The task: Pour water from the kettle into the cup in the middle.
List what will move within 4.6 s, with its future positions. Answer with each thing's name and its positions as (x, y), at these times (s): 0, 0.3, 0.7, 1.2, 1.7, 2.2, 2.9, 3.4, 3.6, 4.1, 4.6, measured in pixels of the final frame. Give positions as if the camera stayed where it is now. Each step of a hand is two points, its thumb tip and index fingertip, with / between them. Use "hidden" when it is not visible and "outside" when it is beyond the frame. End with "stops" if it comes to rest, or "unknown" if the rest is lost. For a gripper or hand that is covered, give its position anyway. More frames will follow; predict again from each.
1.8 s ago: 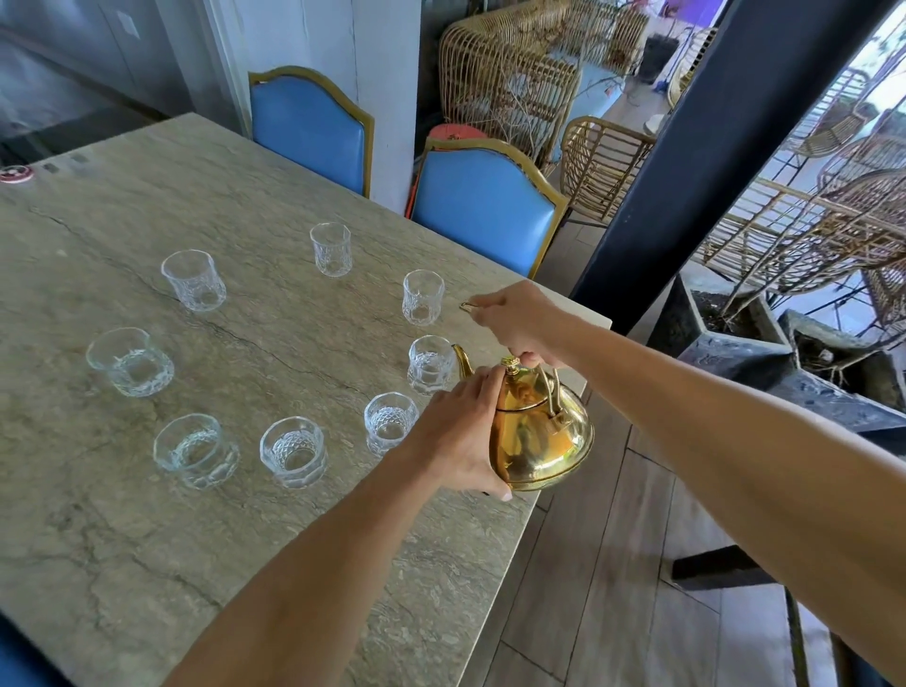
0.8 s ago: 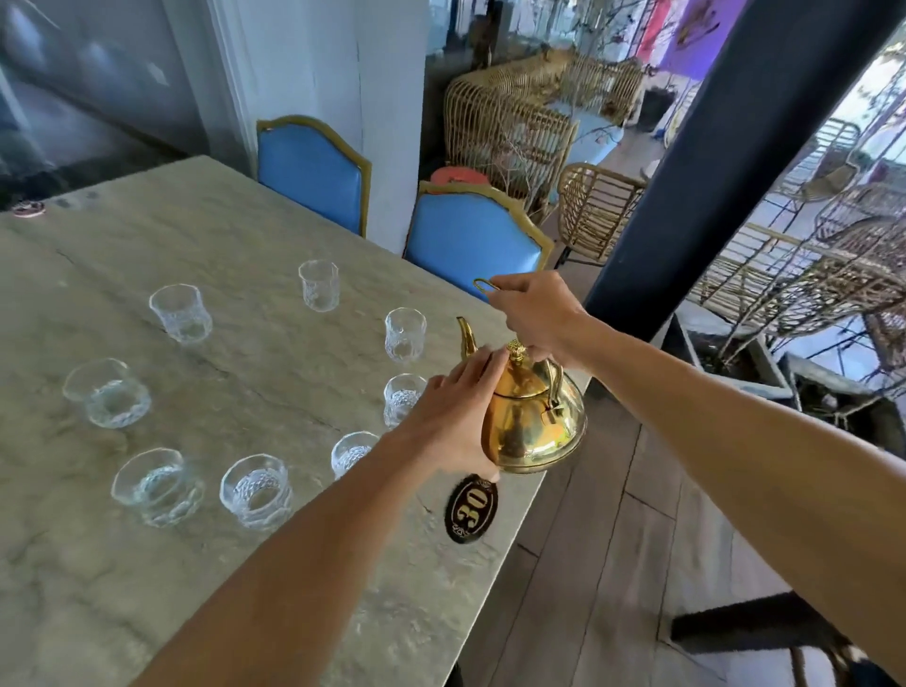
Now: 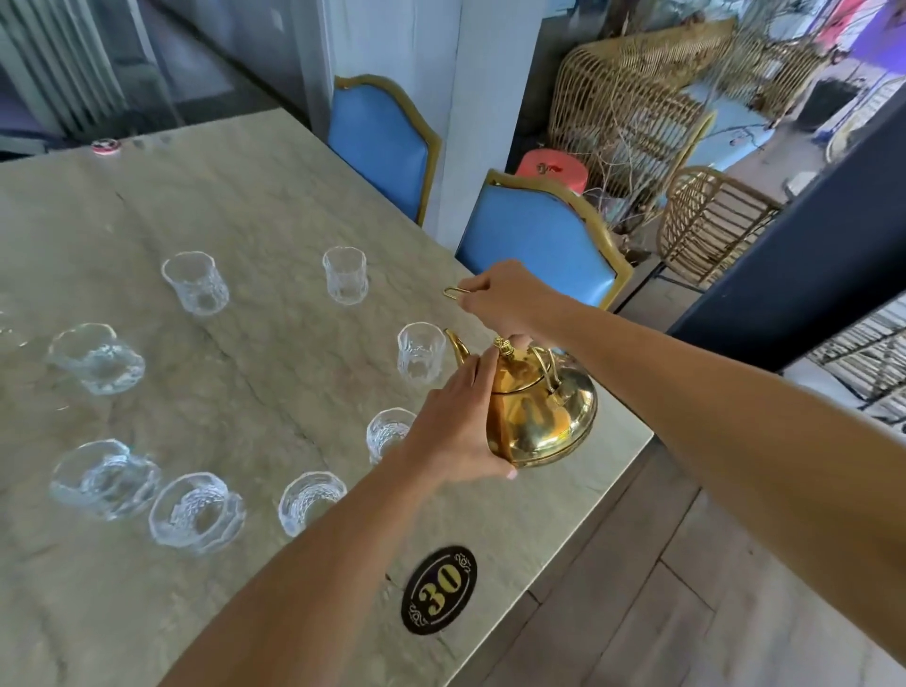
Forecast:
gold metal kettle: (537, 402) (537, 389) (530, 387) (529, 382) (532, 382) (530, 380) (527, 382) (526, 384) (527, 386) (530, 389) (531, 394)
left hand: (519, 479)/(500, 340) (524, 463)/(492, 326) (520, 456)/(492, 315) (523, 454)/(484, 325) (528, 452)/(480, 321) (528, 451)/(479, 326) (524, 455)/(472, 324) (525, 458)/(473, 325) (525, 460)/(475, 331) (529, 464)/(480, 333) (523, 470)/(484, 334)
right hand: (478, 298)/(461, 301) (460, 292)/(458, 299) (446, 294)/(444, 298) (459, 311)/(453, 320) (455, 304)/(454, 314) (445, 298)/(451, 310) (442, 301)/(443, 313) (427, 300)/(435, 305) (440, 301)/(442, 316) (439, 305)/(441, 317) (444, 307)/(445, 323)

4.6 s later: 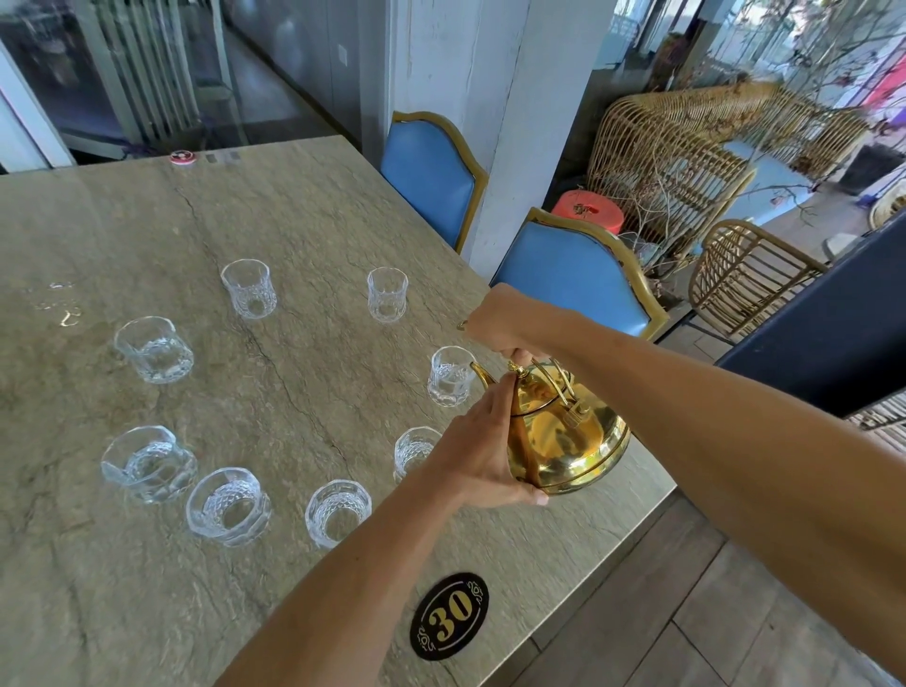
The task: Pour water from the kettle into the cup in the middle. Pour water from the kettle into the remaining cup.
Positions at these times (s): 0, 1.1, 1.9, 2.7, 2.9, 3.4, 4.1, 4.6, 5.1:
gold metal kettle: (562, 428) (611, 364) (543, 275) (489, 268) stops
left hand: (548, 502)/(520, 364) (619, 362)/(584, 301) (543, 336)/(501, 233) (501, 319)/(452, 237) (498, 320)/(449, 239) stops
right hand: (485, 334)/(485, 349) (578, 228)/(569, 228) (477, 188)/(462, 191) (405, 208)/(405, 220) (399, 216)/(395, 223) (393, 226)/(394, 232) (390, 229)/(396, 239) (392, 228)/(403, 241) (397, 224)/(411, 228)

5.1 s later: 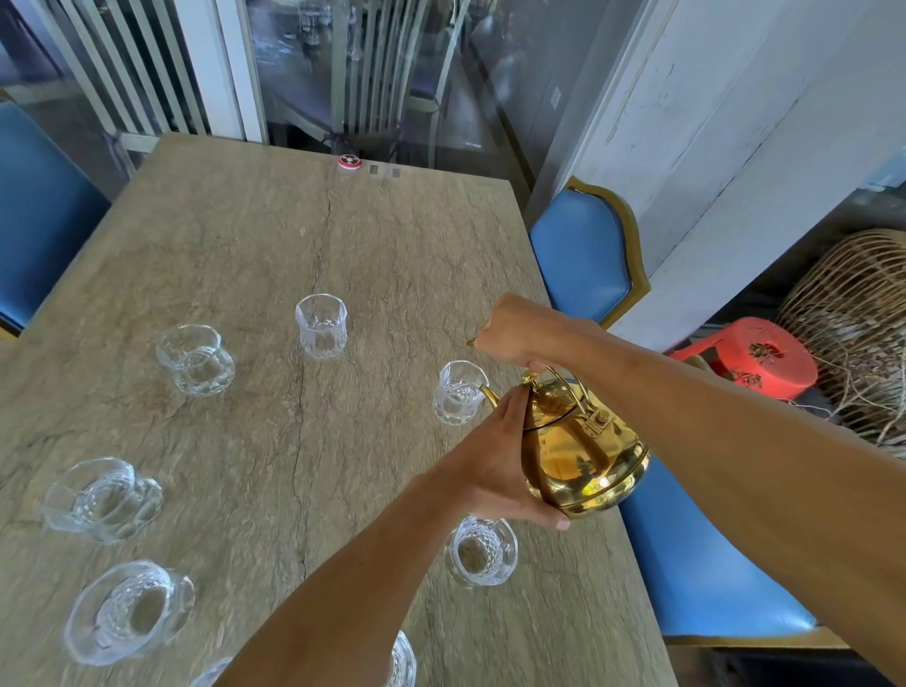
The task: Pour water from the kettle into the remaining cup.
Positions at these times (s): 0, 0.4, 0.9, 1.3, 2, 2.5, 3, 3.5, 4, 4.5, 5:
gold metal kettle: (579, 446) (577, 443) (575, 441) (575, 442) (586, 450) (596, 456) (554, 491) (342, 554) (297, 464) (316, 421) (325, 385)
left hand: (568, 523)/(546, 385) (567, 521)/(544, 384) (564, 517)/(541, 378) (563, 520)/(543, 379) (562, 531)/(557, 384) (561, 537)/(570, 376) (499, 572)/(524, 364) (287, 621)/(365, 400) (252, 537)/(319, 356) (271, 490)/(333, 334) (272, 450)/(329, 321)
right hand: (492, 338)/(505, 355) (491, 338)/(505, 353) (493, 341)/(500, 357) (487, 335)/(503, 347) (511, 325)/(509, 337) (536, 305)/(519, 301) (495, 287)/(487, 258) (294, 304)/(326, 263) (275, 277)/(296, 249) (305, 267)/(323, 261) (300, 265)/(316, 279)

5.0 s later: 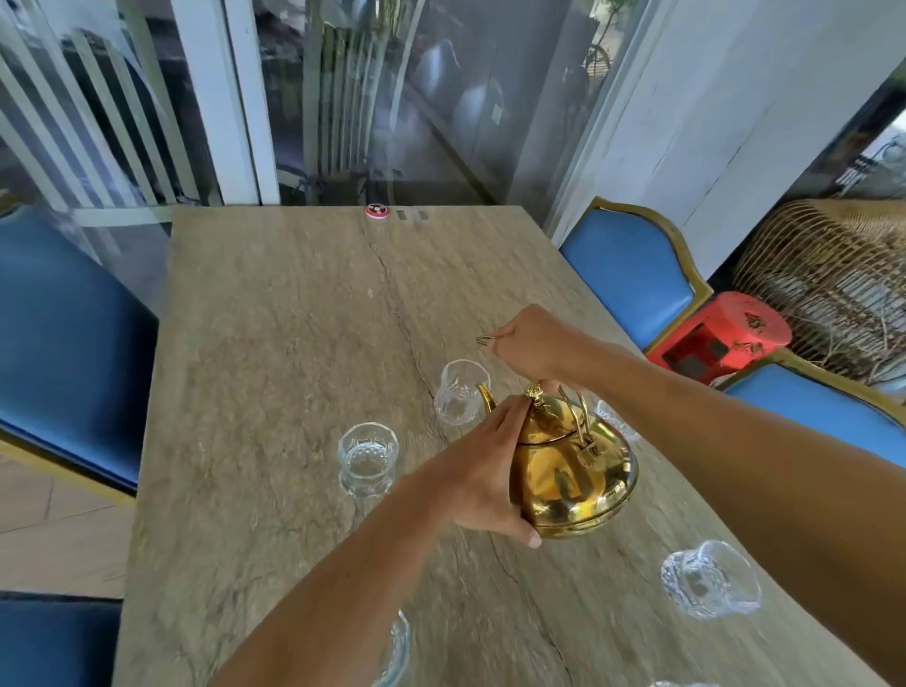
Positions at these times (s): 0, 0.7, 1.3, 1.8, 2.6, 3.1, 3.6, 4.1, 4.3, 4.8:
gold metal kettle: (569, 462) (565, 448) (568, 449) (568, 444) (571, 442) (574, 443) (575, 442) (575, 441) (574, 443) (571, 463)
left hand: (541, 542)/(542, 395) (540, 525)/(531, 359) (543, 524)/(538, 379) (545, 519)/(539, 381) (545, 517)/(540, 379) (549, 516)/(542, 381) (551, 515)/(544, 382) (549, 516)/(544, 383) (547, 518)/(545, 384) (531, 545)/(552, 393)
right hand: (496, 344)/(497, 353) (486, 333)/(496, 346) (486, 339)/(503, 362) (491, 334)/(501, 351) (482, 332)/(496, 347) (483, 333)/(496, 348) (481, 332)/(496, 348) (480, 332)/(494, 346) (480, 331)/(497, 349) (512, 337)/(510, 352)

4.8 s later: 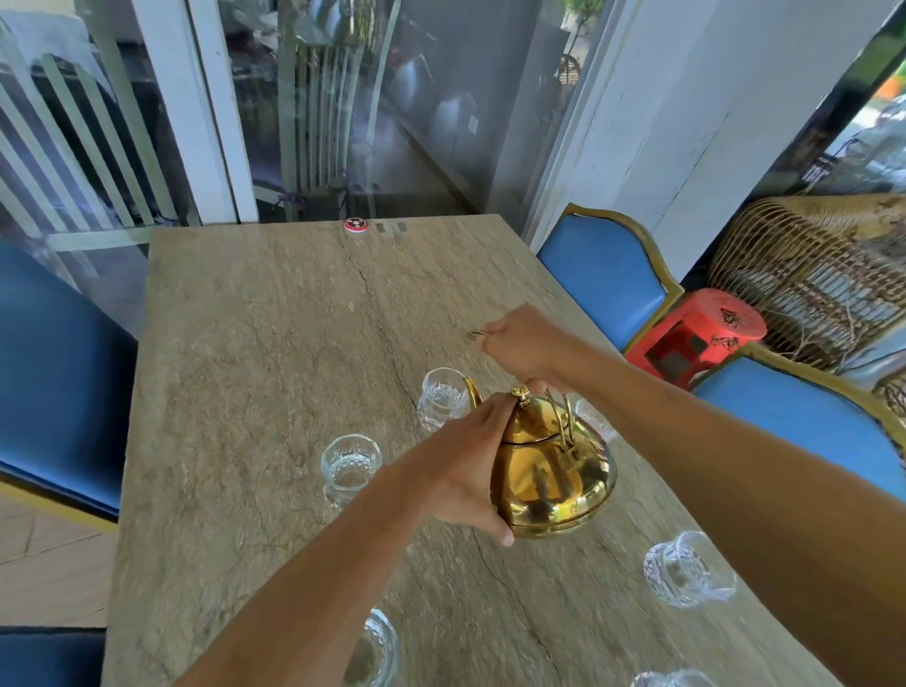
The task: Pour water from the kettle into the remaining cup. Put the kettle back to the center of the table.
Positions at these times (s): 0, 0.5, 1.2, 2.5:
gold metal kettle: (549, 463) (558, 517) (557, 599) (544, 585)
left hand: (514, 546)/(529, 396) (537, 593)/(545, 431) (570, 665)/(534, 496) (544, 589)/(527, 520)
right hand: (488, 344)/(487, 358) (531, 375)/(548, 412) (573, 474)/(552, 489) (554, 488)/(544, 483)

